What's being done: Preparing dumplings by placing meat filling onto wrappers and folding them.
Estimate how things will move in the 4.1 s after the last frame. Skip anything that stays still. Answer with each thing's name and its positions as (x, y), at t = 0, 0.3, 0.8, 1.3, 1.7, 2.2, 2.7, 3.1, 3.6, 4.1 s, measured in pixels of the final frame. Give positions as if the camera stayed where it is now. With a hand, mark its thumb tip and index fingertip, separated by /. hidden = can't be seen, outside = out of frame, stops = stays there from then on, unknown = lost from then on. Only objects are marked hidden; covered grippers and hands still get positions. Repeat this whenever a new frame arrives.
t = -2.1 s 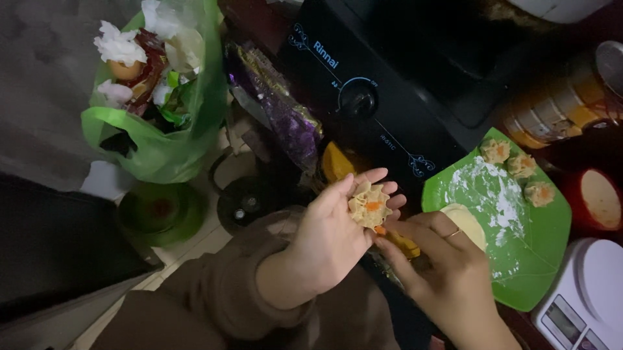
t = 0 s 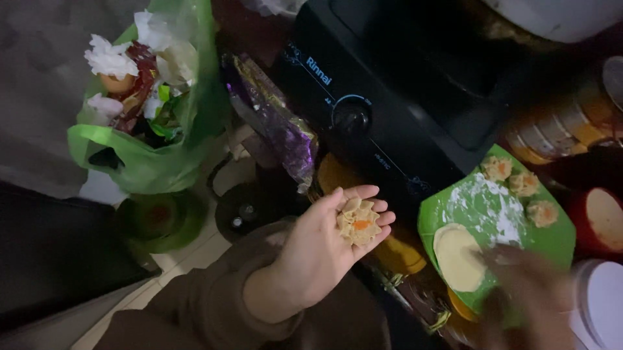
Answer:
pleated dumpling with carrot topping: (358, 223) (363, 236) (356, 236) (351, 230) (354, 231) (361, 243) (363, 265) (362, 278) (358, 286) (355, 289)
left hand: (339, 193)/(373, 191) (347, 203)/(381, 205) (342, 204)/(376, 204) (339, 201)/(374, 192) (338, 197)/(377, 191) (348, 204)/(387, 212) (358, 217)/(401, 238) (364, 221)/(406, 245) (368, 228)/(407, 265) (366, 229)/(401, 273)

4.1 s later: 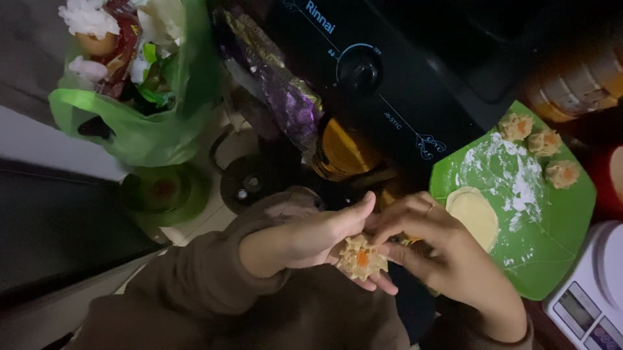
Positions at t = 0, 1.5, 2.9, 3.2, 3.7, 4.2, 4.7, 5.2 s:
pleated dumpling with carrot topping: (362, 258) (362, 211) (398, 264) (395, 270) (390, 273) (452, 271) (575, 205) (572, 208)
left hand: (373, 195)/(410, 240) (354, 177)/(388, 173) (384, 216)/(423, 241) (387, 224)/(408, 254) (391, 229)/(413, 255) (388, 221)/(415, 227) (384, 232)/(411, 224) (385, 225)/(414, 221)
right hand: (378, 253)/(372, 247) (368, 248)/(407, 214) (381, 279)/(412, 237) (389, 288)/(408, 245) (375, 291)/(384, 253) (440, 290)/(444, 257) (547, 216)/(562, 200) (562, 240)/(585, 210)

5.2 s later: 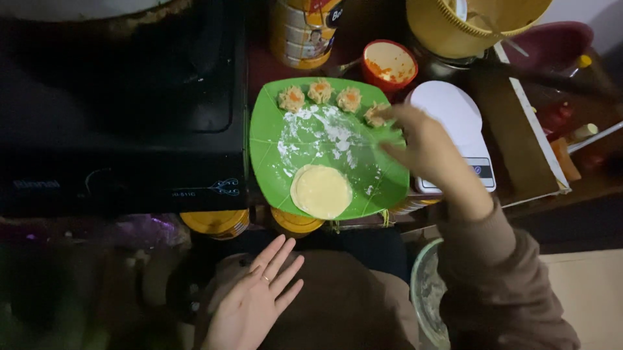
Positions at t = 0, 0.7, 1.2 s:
left hand: (260, 269)/(283, 238) (275, 285)/(296, 253) (273, 285)/(294, 254)
right hand: (382, 149)/(374, 121) (323, 219)/(323, 206) (319, 214)/(317, 200)

